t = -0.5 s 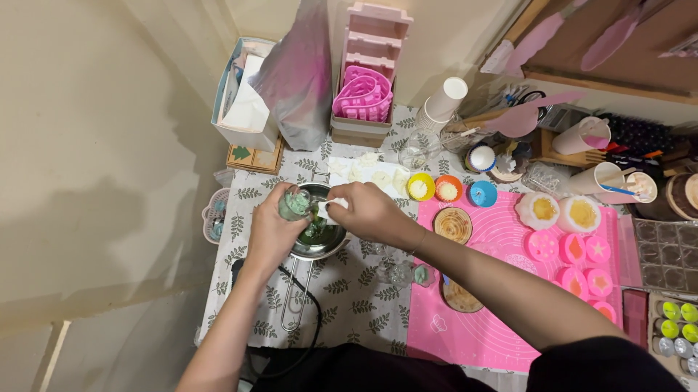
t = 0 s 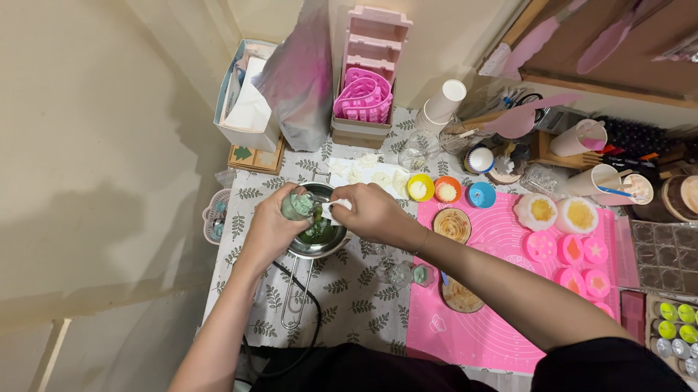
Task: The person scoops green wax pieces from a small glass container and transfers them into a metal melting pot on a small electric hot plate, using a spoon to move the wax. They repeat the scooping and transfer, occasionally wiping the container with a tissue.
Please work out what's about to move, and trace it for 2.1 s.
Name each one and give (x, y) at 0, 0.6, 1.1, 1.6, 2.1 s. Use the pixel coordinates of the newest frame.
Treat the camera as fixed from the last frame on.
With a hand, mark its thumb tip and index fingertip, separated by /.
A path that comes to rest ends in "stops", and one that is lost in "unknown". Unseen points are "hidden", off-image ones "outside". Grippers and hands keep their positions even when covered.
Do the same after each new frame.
right hand: (338, 211)/(334, 205) (339, 216)/(336, 212) (332, 220)/(341, 223) (334, 214)/(332, 214) (328, 218)/(325, 213)

